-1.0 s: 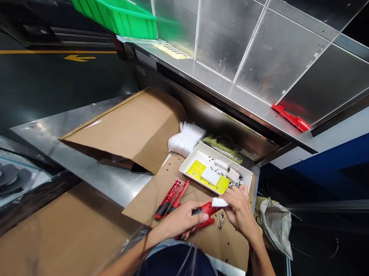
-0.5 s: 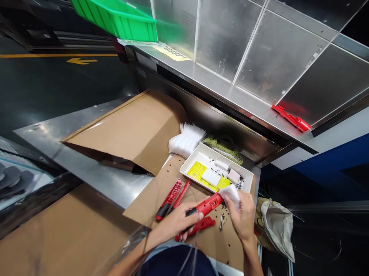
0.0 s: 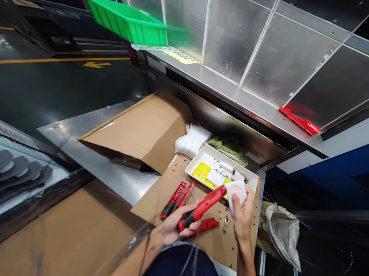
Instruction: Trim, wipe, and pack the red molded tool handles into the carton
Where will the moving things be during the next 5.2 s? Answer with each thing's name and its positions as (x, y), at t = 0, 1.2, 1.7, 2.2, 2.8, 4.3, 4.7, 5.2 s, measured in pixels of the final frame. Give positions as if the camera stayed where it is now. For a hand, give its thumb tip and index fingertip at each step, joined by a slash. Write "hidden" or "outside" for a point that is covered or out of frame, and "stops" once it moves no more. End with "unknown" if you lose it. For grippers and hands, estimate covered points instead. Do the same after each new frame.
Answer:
red and black tool handle: (203, 207) (204, 212) (197, 204) (177, 195) (160, 187) stops
red and black tool handle: (174, 199) (174, 199) (174, 199) (174, 199) (169, 197) (208, 209) (210, 206) (210, 205)
white wiping cloth: (236, 193) (219, 180) (225, 177) (234, 198) (232, 197) (224, 197) (220, 198) (215, 202)
left hand: (201, 200)/(201, 213) (207, 204)/(211, 203) (195, 200)/(202, 199) unknown
right hand: (236, 193)/(239, 186) (227, 187)/(224, 184) (226, 179)/(228, 176) (229, 195)/(238, 185) (234, 198)/(230, 191) (222, 209)/(219, 192) (220, 210)/(215, 194) (223, 203)/(221, 188)

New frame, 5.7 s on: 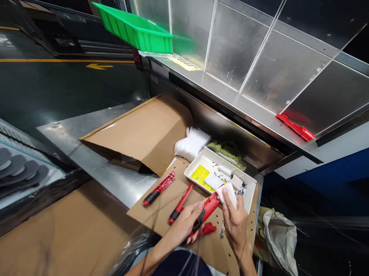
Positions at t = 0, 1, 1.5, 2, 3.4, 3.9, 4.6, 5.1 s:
red and black tool handle: (206, 210) (210, 206) (209, 205) (206, 202) (201, 202) (169, 194) stops
red and black tool handle: (180, 204) (180, 204) (180, 204) (180, 204) (180, 204) (180, 204) (184, 207) (205, 206)
white wiping cloth: (227, 194) (224, 199) (224, 194) (233, 185) (235, 180) (237, 191) (226, 195) (230, 177)
left hand: (205, 201)/(210, 199) (214, 205)/(217, 196) (210, 206)/(214, 196) (203, 193)/(208, 208) (195, 195)/(200, 196) (169, 203)/(165, 190) (177, 208)/(185, 211) (204, 198)/(208, 210)
right hand: (230, 201)/(227, 186) (227, 208)/(221, 194) (230, 198)/(226, 185) (231, 196)/(232, 182) (231, 188)/(233, 176) (234, 198)/(238, 186) (224, 206)/(228, 188) (230, 187)/(229, 172)

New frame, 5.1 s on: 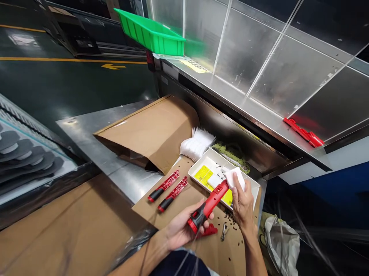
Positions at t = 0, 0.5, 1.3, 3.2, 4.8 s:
red and black tool handle: (208, 206) (216, 208) (213, 210) (216, 210) (221, 205)
white wiping cloth: (235, 179) (230, 194) (235, 186) (242, 189) (247, 187)
left hand: (208, 198)/(211, 211) (213, 193)/(218, 213) (217, 193)/(220, 200) (216, 197)/(221, 199) (215, 204)/(223, 196)
right hand: (234, 189)/(233, 174) (235, 204)/(233, 186) (230, 203)/(227, 187) (243, 199)/(238, 185) (246, 200)/(240, 186)

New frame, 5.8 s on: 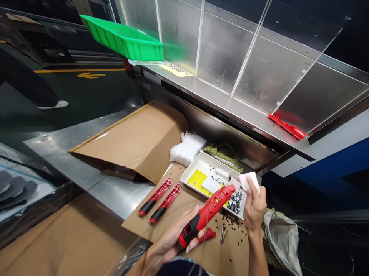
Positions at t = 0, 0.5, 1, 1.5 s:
red and black tool handle: (206, 215) (202, 217) (206, 212) (195, 215)
white wiping cloth: (249, 182) (231, 196) (242, 178) (230, 185)
left hand: (202, 204)/(202, 216) (203, 202)/(205, 212) (203, 206)/(206, 217) (188, 208)/(198, 211)
right hand: (248, 192)/(246, 179) (235, 205)/(227, 191) (242, 187)/(239, 175) (232, 194)/(227, 181)

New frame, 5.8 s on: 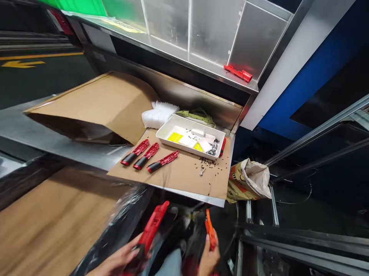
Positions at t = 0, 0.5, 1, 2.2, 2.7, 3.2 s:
red and black tool handle: (163, 162) (163, 162) (163, 162) (163, 162) (163, 164) (162, 235)
red and black tool handle: (148, 234) (163, 253) (163, 263) (60, 238) (31, 243) (31, 243)
orange-handled trimming knife: (210, 230) outside (212, 274) (197, 256) (191, 264) (184, 271)
left hand: (134, 244)/(145, 224) (162, 237)/(171, 242) (160, 258)/(171, 247) (69, 231)/(78, 223) (159, 167)/(155, 159) (152, 221)/(170, 221)
right hand: (205, 241)/(211, 229) outside outside (196, 270)/(197, 247) unknown

